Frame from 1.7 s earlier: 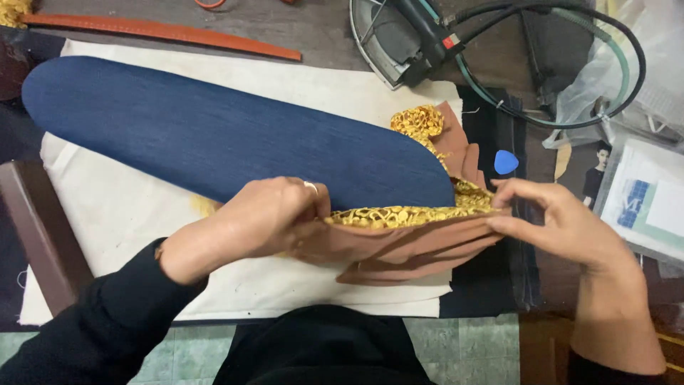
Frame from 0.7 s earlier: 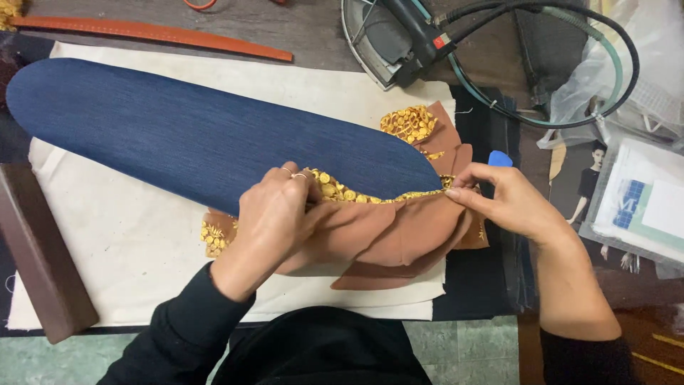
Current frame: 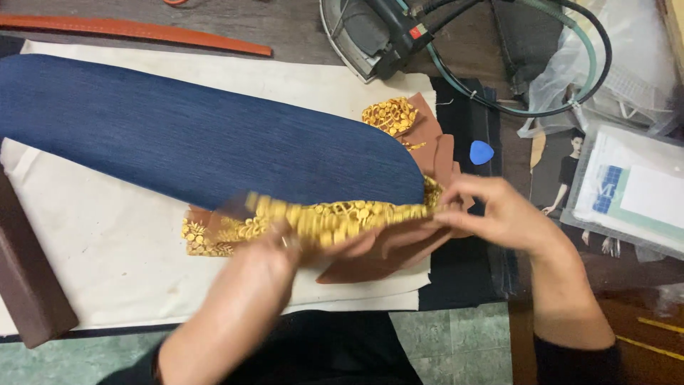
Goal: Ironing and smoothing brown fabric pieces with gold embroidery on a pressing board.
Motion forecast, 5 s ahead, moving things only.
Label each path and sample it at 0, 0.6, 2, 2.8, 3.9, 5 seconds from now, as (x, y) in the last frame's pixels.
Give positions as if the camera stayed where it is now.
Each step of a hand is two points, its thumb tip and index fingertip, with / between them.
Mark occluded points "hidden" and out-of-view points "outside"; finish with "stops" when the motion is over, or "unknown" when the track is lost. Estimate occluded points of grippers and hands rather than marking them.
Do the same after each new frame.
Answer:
brown garment with gold embroidery: (369, 233) (366, 242) (362, 181) (358, 184) (342, 188) (357, 180)
left hand: (294, 260)/(316, 232) (318, 203)/(319, 202) (349, 206)/(358, 166) (337, 195)/(339, 156) (306, 138)/(300, 139) (330, 186)/(339, 147)
right hand: (441, 225)/(441, 218) (431, 192)/(432, 186) (366, 207)/(360, 183) (366, 201)/(364, 166) (343, 206)/(346, 167) (347, 208)/(350, 170)

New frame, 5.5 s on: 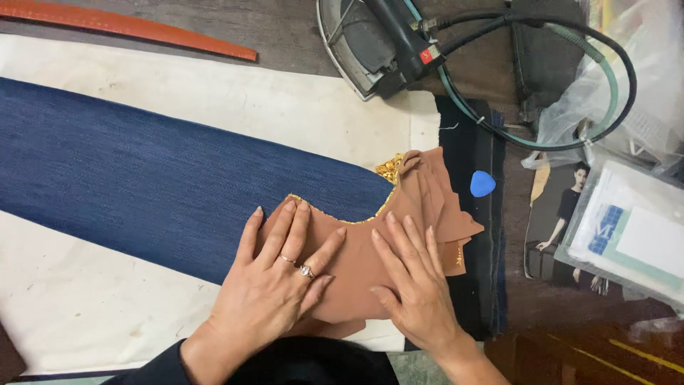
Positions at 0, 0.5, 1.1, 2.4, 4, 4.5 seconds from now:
brown garment with gold embroidery: (358, 257) (377, 250) (360, 268) (311, 293) (326, 291) (326, 291)
steam iron: (376, 45) (376, 45) (386, 52) (380, 249) (445, 256) (539, 205)
dark wooden clapper block: (9, 358) (9, 358) (9, 358) (9, 358) (41, 178) (329, 218)
left hand: (331, 278)/(345, 231) (330, 283)/(344, 234) (325, 286)/(317, 229) (271, 249)/(265, 246) (3, 293)/outside (295, 242)/(342, 194)
right hand: (374, 293)/(375, 234) (407, 39)/outside outside/(394, 26) (380, 268)/(404, 244) (452, 274)/(476, 270) (548, 166)/(582, 214)

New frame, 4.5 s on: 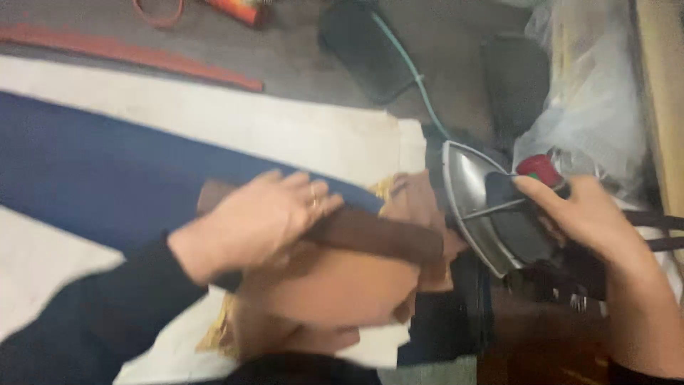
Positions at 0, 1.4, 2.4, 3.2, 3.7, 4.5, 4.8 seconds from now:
brown garment with gold embroidery: (337, 283) (341, 264) outside hidden outside hidden hidden
steam iron: (511, 214) (360, 57) stops
dark wooden clapper block: (326, 225) hidden outside stops
right hand: (514, 177)/(544, 218) (409, 176)/(378, 181) (517, 312)/(511, 296) outside unknown

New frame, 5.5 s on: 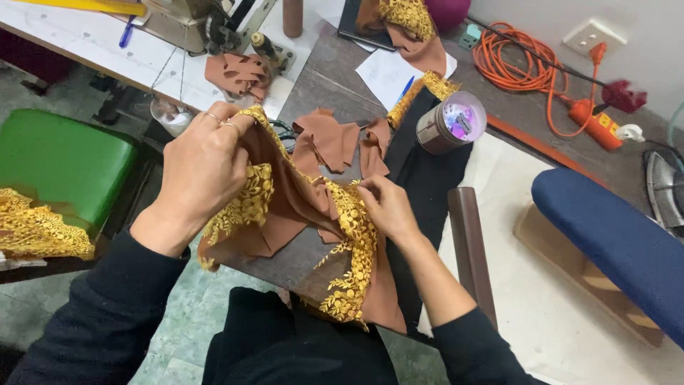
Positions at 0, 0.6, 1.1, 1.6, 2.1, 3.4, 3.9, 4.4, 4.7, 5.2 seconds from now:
brown garment with gold embroidery: (299, 214) (335, 196) (397, 175) (369, 214) (366, 223) (335, 250) (269, 221) (204, 193) (311, 133) (359, 148)
bunch of small brown fabric pieces: (337, 144) (337, 144) (337, 144) (337, 144) (337, 144) (337, 144) (327, 161) (382, 171) (496, 256) (531, 297)
left hand: (235, 149)/(253, 126) (240, 134)/(255, 94) (357, 61)/(374, 41) (313, 248)/(297, 222) (283, 243)/(275, 232) (331, 258)/(276, 226) unknown
right hand: (359, 191)/(359, 185) (425, 194)/(420, 184) (517, 191)/(515, 176) (466, 261)/(464, 237) (468, 258)/(452, 235) (364, 311)/(339, 282) (307, 181)/(326, 158) (390, 181)/(396, 179) (521, 275)/(523, 269) (634, 337)/(619, 319)

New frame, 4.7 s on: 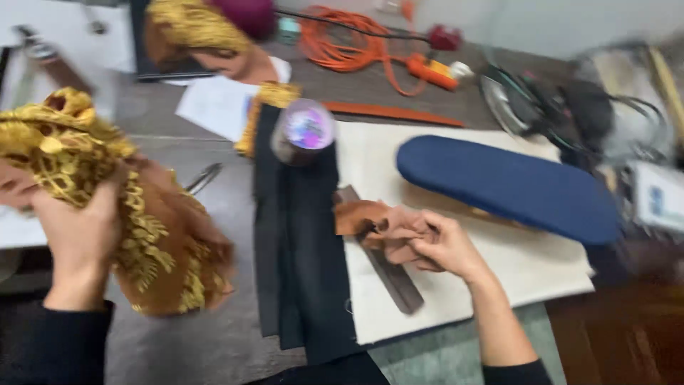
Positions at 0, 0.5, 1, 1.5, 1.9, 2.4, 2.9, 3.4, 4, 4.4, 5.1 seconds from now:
brown garment with gold embroidery: (128, 209) (213, 187) (213, 187) (213, 187) (213, 187) (213, 187) (213, 187) hidden hidden hidden hidden
dark wooden clapper block: (383, 262) (383, 262) (383, 262) (383, 262) (383, 262) (383, 262) (376, 225) (394, 197) stops
blue padded sleeve board: (508, 187) (508, 187) (483, 169) (472, 169) (420, 99) (456, 109) stops
bunch of small brown fabric pieces: (387, 230) (436, 242) (436, 242) (436, 242) (436, 242) (436, 242) (436, 242) (437, 244) (387, 250) stops
brown fabric strip: hidden (413, 220) (413, 220) (413, 220) (413, 220) (413, 220) (435, 210) (531, 211) (581, 219) (511, 218) (528, 193)
left hand: (124, 163)/(106, 158) (230, 187)/(218, 179) (409, 171)/(401, 178) (418, 146)/(406, 148) (378, 81)/(360, 88) (382, 149)/(358, 138) (373, 275)/(364, 236) (456, 248)/(462, 242) (567, 210)/(558, 208) (484, 209)/(471, 212) (479, 204)/(477, 198)
right hand: (410, 240)/(410, 234) (514, 238)/(501, 227) (576, 208)/(536, 194) (550, 199)/(533, 190) (507, 114)/(491, 115) (470, 165)/(465, 166) (443, 203)/(441, 202) (535, 184)/(530, 185) (565, 210)/(556, 203) (529, 197)/(521, 199) (534, 183)/(532, 179)

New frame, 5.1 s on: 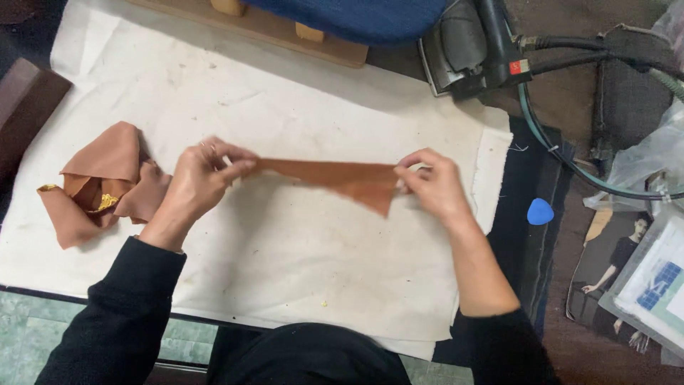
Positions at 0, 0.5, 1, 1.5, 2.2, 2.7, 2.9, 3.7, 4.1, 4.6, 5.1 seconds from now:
steam iron: (470, 51) (470, 51) (470, 51) (469, 35) (455, 203) (390, 236) (411, 243) (290, 223) (301, 231) (466, 269) (382, 229)
brown fabric strip: (331, 180) (310, 184) (303, 182) (304, 182) (298, 193) (297, 189) (298, 190) (288, 184) (288, 184) (290, 201) (282, 197)
left hand: (250, 168)/(252, 157) (235, 205)/(246, 197) (224, 174)/(221, 165) (232, 172)/(222, 169) (241, 194)/(220, 197) (248, 200)/(230, 207) (241, 194)/(230, 204) (187, 194)/(179, 191) (210, 184)/(200, 189) (235, 174)/(223, 184) (232, 177)/(223, 186)
right hand: (397, 173)/(398, 167) (375, 234)/(370, 220) (508, 81)/(505, 75) outside/(469, 8) (461, 188)/(485, 218) (382, 252)/(410, 248) (401, 255)/(425, 258) (244, 240)/(288, 243) (259, 256)/(301, 253) (459, 267)/(487, 285) (376, 250)/(404, 245)

